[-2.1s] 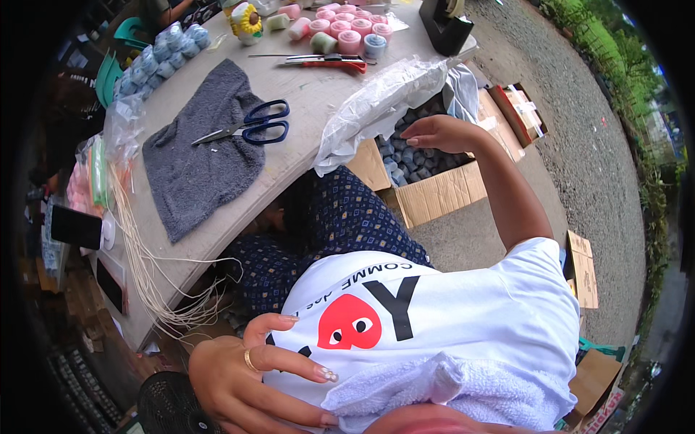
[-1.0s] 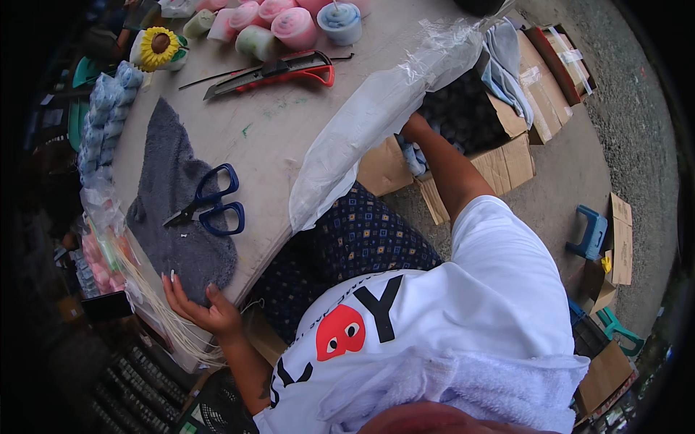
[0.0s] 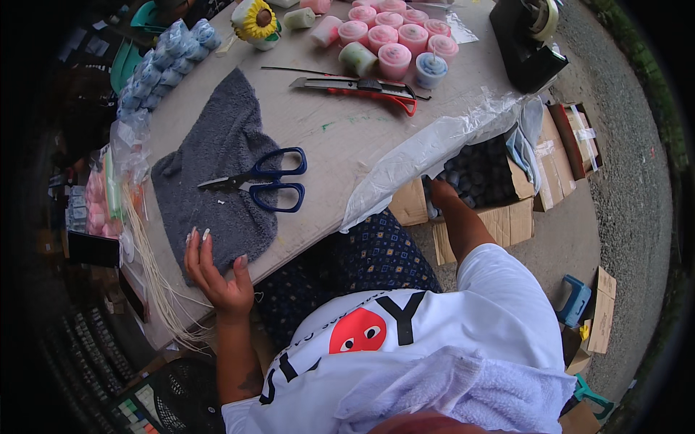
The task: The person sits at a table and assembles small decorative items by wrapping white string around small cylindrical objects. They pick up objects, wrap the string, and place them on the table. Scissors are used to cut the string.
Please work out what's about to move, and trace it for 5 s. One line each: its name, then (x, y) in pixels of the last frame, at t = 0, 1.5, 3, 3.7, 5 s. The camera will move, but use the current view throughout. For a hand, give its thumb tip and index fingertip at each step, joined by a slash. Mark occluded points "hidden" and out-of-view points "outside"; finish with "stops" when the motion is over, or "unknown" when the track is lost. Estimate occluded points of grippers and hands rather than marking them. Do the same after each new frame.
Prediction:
gray towel: (215, 179) (215, 179) (225, 185) (214, 209) (213, 222)
small light blue cylindrical candle: hidden (216, 218) (210, 232) (209, 229) (201, 221)
left hand: (236, 254)/(206, 236) (223, 214)/(206, 209) (228, 243)/(195, 217) (223, 233)/(197, 215) (176, 209)/(159, 194)
right hand: (432, 191)/(431, 180) (240, 225)/(222, 210) (216, 141)/(224, 128) (191, 175)/(200, 170) (216, 230)/(192, 199)

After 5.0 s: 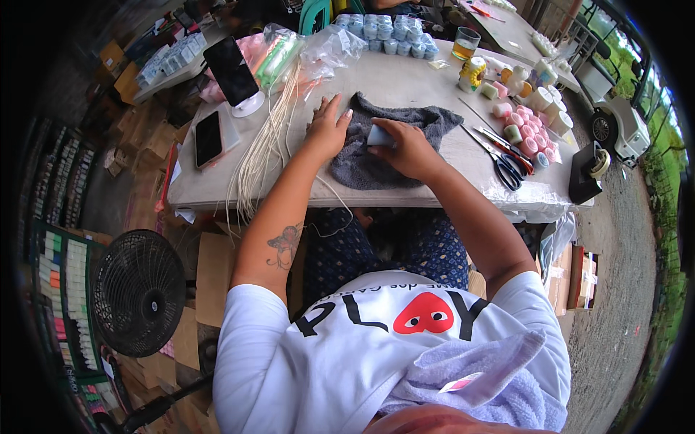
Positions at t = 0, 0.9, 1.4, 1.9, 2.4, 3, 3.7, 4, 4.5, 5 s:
gray towel: (389, 143) (395, 137) (392, 93) (342, 121) (352, 128) (420, 128) (530, 259) (529, 204) (540, 228) (520, 234)
small light blue cylindrical candle: (379, 136) (491, 110) stops
bundle of white strings: (264, 146) (252, 138) (253, 143) (249, 143) (255, 136) (260, 129) (257, 137) stops
left hand: (347, 115)/(337, 96) (254, 150)/(259, 137) (286, 154)/(277, 132) (265, 148)/(249, 132) (259, 147)/(247, 131) (257, 148)/(249, 134) (355, 146)/(345, 114) (483, 204)/(483, 138) (541, 190)/(541, 193) (554, 218)/(551, 220)
right hand: (378, 151)/(379, 120) (386, 133)/(380, 114) (355, 90)/(367, 78) (308, 99)/(317, 99) (328, 135)/(321, 125) (390, 118)/(391, 113) (554, 236)/(556, 231) (563, 177)/(553, 168) (573, 217)/(565, 202) (525, 241)/(533, 224)

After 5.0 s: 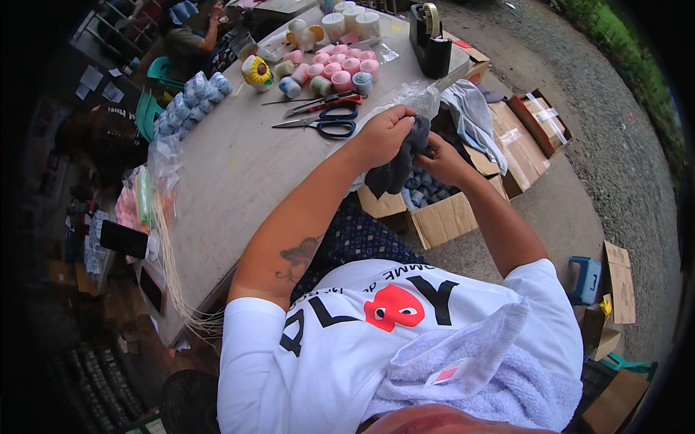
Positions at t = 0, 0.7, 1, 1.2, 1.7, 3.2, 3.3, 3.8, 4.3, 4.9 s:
gray towel: (400, 161) (441, 182) (447, 182) (421, 152) (180, 141) (233, 191) (236, 189) stops
left hand: (411, 120)/(414, 122) (415, 173)/(428, 157) (381, 172)/(399, 169) (327, 178)/(341, 178) (114, 160)/(114, 145) (238, 208)/(215, 190) (235, 221)/(212, 203) (201, 253)/(173, 248) (227, 231)/(201, 221) (225, 231)/(215, 224)
right hand: (417, 158)/(413, 135) (484, 158)/(484, 150) (502, 150)/(496, 136) (507, 105)/(498, 94) (216, 53)/(212, 49) unknown

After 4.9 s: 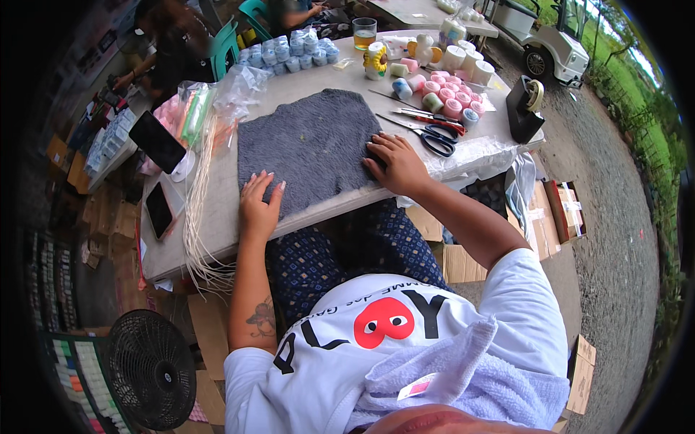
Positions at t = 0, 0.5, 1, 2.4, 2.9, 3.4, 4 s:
left hand: (281, 186)/(271, 176) (298, 193)/(279, 167) (307, 172)/(292, 150) (273, 276)/(274, 256) (294, 185)/(271, 160) (316, 157)/(294, 128) (252, 151)/(255, 156)
right hand: (368, 162)/(370, 144) (367, 162)/(370, 140) (309, 178)/(308, 147) (321, 178)/(321, 150) (323, 186)/(321, 152) (324, 149)/(324, 125) (340, 130)/(353, 128)

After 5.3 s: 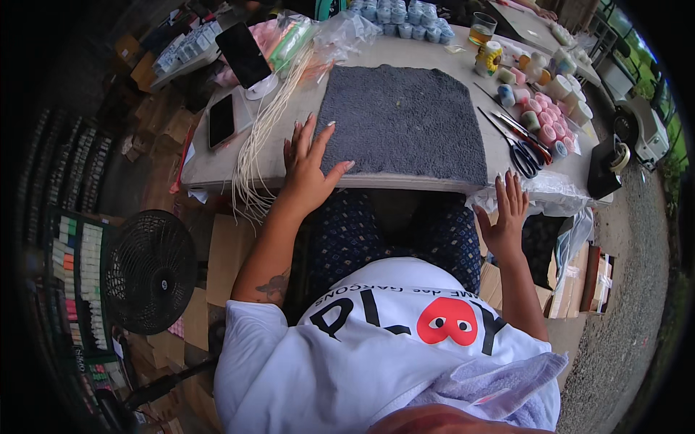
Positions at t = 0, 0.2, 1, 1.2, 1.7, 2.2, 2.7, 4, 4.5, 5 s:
bundle of white strings: (261, 130) (259, 127) (248, 133) (248, 133) (257, 130) (274, 93) (266, 95) (245, 138) stops
single white string: hidden hidden (332, 154) (402, 176) (442, 198) (453, 236) (497, 234) (400, 206) (349, 200) (345, 231)
left hand: (340, 163)/(324, 125) (271, 133)/(257, 122) (312, 161)/(312, 156) (374, 201)/(375, 191) (305, 108)/(302, 97) (294, 101)/(292, 94) (301, 100)/(298, 88) (380, 195)/(414, 215) (166, 163)/(181, 151) (155, 194)/(167, 183)
right hand: (475, 211)/(491, 181) (464, 159)/(476, 130) (437, 143)/(437, 128) (380, 138)/(363, 140) (445, 169)/(426, 163) (661, 272)/(667, 251) (668, 247)/(675, 234) (411, 241)/(397, 236) (513, 237)/(510, 235) (534, 234)/(534, 233)

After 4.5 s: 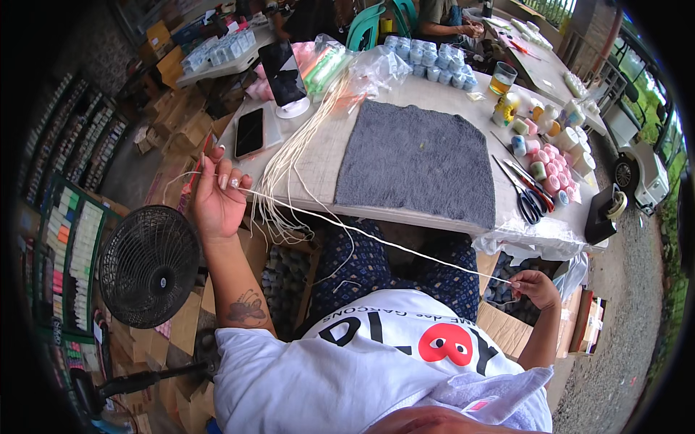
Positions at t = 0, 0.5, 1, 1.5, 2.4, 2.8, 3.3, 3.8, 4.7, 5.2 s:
single white string: (364, 233) (354, 262) (370, 272) (408, 268) (386, 279) (385, 275) (383, 256) (367, 299) (432, 256) (425, 258)
left hand: (203, 159)/(222, 151) (175, 188)/(190, 180) (232, 202)/(205, 178) (423, 234)/(431, 239) (247, 180)/(232, 168) (202, 226)/(192, 239) (174, 205)/(170, 193) (364, 146)/(369, 141) (438, 200)/(438, 196) (440, 205)/(443, 202)
right hand: (513, 284)/(510, 282) (532, 282)/(532, 281) (515, 271)/(514, 268) (487, 245)/(481, 237) (580, 239)/(578, 234) (589, 246)/(585, 241) (620, 286)/(619, 284) (495, 289)/(496, 292) (477, 306)/(477, 315) (487, 302)/(495, 300)

